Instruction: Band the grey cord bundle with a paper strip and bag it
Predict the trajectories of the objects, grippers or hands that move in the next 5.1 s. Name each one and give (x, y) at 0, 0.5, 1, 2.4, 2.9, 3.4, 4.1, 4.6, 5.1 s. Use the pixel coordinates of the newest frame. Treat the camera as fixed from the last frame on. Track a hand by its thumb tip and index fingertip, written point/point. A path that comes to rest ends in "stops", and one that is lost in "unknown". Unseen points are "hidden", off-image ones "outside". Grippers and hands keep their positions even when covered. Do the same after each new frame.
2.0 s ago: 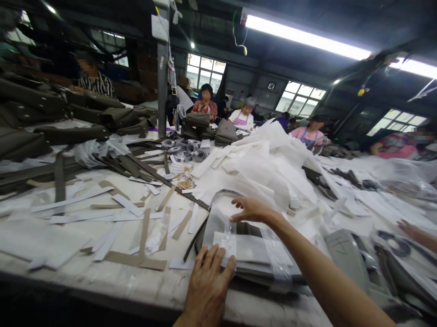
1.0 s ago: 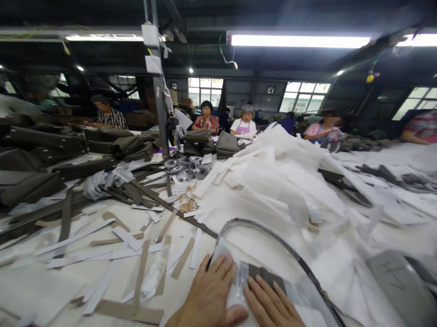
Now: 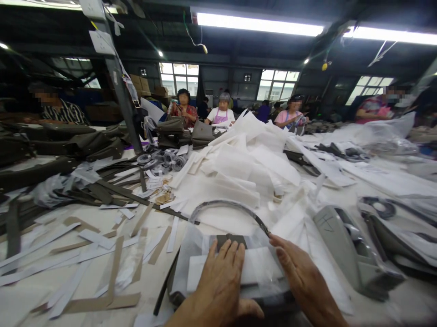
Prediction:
olive handbag wrapped in white foam: (232, 271) (231, 272) (236, 266) (230, 258) stops
brown hang tag with string: hidden hidden hidden hidden hidden (155, 200) (201, 264) (199, 242) (201, 231)
left hand: (263, 315)/(244, 246) (267, 317)/(253, 260) (216, 263)/(210, 238) (166, 200)/(162, 199) (156, 191)/(153, 194) (166, 187)/(165, 198) (205, 238)/(211, 223) (194, 222)/(191, 232) (191, 210)/(195, 215)
right hand: (277, 250)/(269, 238) (263, 268)/(259, 249) (230, 312)/(221, 260) unknown

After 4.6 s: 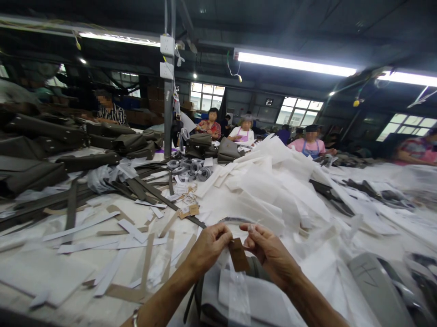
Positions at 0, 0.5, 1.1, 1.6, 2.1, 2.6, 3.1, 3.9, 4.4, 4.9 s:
olive handbag wrapped in white foam: (249, 292) (249, 292) (249, 292) (249, 292) (249, 292) (249, 292) (249, 292) (249, 292) (249, 292) (249, 281)
brown hang tag with string: (238, 255) (240, 244) (241, 246) (240, 248) (225, 231) (220, 224) (215, 235) (211, 234) (209, 233) (198, 226)
left hand: (232, 233)/(228, 243) (226, 221)/(227, 227) (215, 234)/(219, 229) (210, 237)/(214, 239) (215, 225)/(212, 231) (214, 222)/(212, 229) (216, 225)/(215, 229) (212, 226)/(208, 228) (202, 223)/(203, 215) (190, 218)/(192, 211)
right hand: (251, 226)/(241, 228) (257, 209)/(255, 219) (221, 241)/(222, 242) (224, 245)/(218, 240) (224, 230)/(225, 232) (221, 218)/(219, 223) (208, 230)/(211, 230) (212, 229)/(210, 229) (209, 228)/(211, 233) (211, 233)/(211, 233)

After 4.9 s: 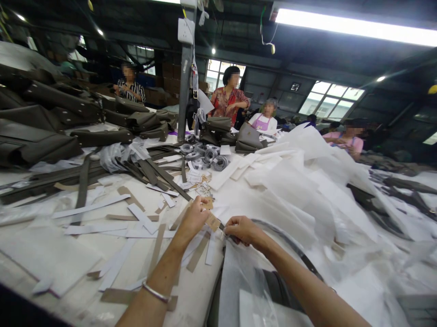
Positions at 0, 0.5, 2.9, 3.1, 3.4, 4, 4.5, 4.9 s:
olive handbag wrapped in white foam: (266, 292) (272, 322) stops
brown hang tag with string: (213, 223) (211, 230) hidden hidden hidden (201, 278) stops
coiled grey cord bundle: hidden hidden hidden hidden (225, 162) (252, 207) (300, 299) (269, 284)
left hand: (204, 213)/(207, 204) (207, 211)/(207, 208) (205, 188)/(203, 187) (212, 177)/(210, 174) (224, 162)/(222, 156) (234, 200)/(240, 193) (238, 255)/(249, 242) (234, 250)/(241, 239)
right hand: (227, 233)/(227, 233) (273, 308)/(259, 266) unknown

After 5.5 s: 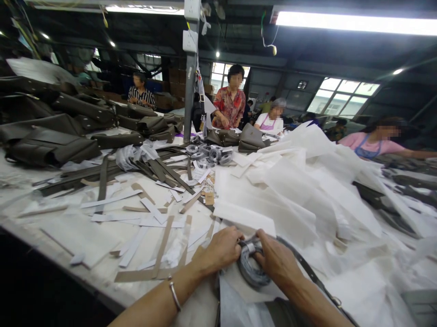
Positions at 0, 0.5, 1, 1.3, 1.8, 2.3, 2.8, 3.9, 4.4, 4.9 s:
brown and white paper strip: hidden hidden hidden (211, 231) (212, 205) (246, 216) (239, 211) (235, 221) (232, 221) (229, 223)
left hand: (237, 246)/(244, 246) (250, 254)/(252, 247) (254, 258)/(260, 252) (249, 258)/(253, 247) (250, 257)/(252, 249) (234, 208)/(238, 214) (237, 209)/(239, 222) (235, 211)/(241, 219) (238, 212)/(233, 216) (225, 205)/(234, 218)
right hand: (262, 253)/(256, 240) (260, 245)/(254, 236) (219, 237)/(213, 233) (214, 237)/(213, 236) (210, 202)/(210, 197) (246, 200)/(246, 205) (241, 209)/(239, 212) (238, 223)/(230, 215) (236, 223)/(231, 219) (231, 225)/(229, 209)

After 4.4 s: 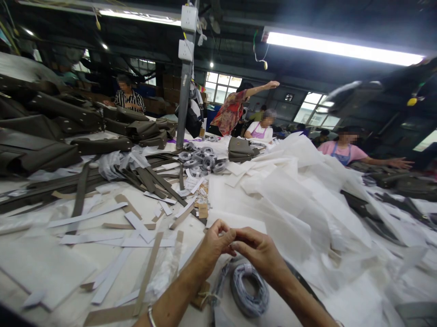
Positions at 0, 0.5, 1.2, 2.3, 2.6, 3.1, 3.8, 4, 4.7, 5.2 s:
brown and white paper strip: (229, 239) (226, 242) (221, 237) (240, 233) (247, 250) (244, 261) (238, 237) (235, 237) (237, 242) (242, 255)
left hand: (235, 229)/(230, 232) (221, 221)/(230, 234) (215, 218)/(224, 237) (239, 235)/(240, 256) (251, 248)/(249, 248) (251, 251)/(252, 253) (241, 235)/(239, 240) (240, 233)/(235, 235) (242, 236)/(239, 236) (246, 243)/(241, 250)
right hand: (234, 242)/(228, 237) (229, 247)/(225, 226) (222, 238)/(220, 229) (250, 228)/(244, 221) (251, 224)/(247, 223) (252, 224)/(246, 224) (244, 236)/(244, 238) (234, 265)/(239, 264) (237, 267)/(240, 267) (245, 257)/(247, 257)

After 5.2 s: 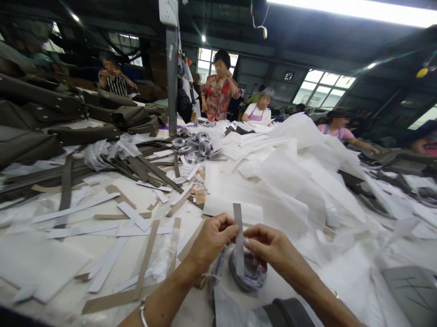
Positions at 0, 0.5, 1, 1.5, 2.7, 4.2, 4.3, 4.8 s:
coiled grey cord bundle: (248, 270) (249, 266) (256, 263) (256, 263) (247, 261) (246, 272) (245, 272) (248, 269)
brown and white paper strip: (239, 238) (271, 243) (270, 274) (257, 260) (252, 270) (243, 232) (243, 234) (251, 242)
left hand: (243, 227)/(239, 233) (241, 252)/(240, 233) (265, 264)/(267, 267) (260, 271)/(259, 278) (235, 245)/(241, 240) (246, 236)/(241, 248) (245, 237)/(240, 250) (258, 259)/(244, 249)
right hand: (243, 240)/(245, 239) (269, 243)/(270, 245) (273, 276)/(271, 283) (263, 276)/(262, 279) (271, 291)/(273, 296) (253, 251)/(249, 254) (250, 249)/(250, 253) (252, 256)/(250, 245)

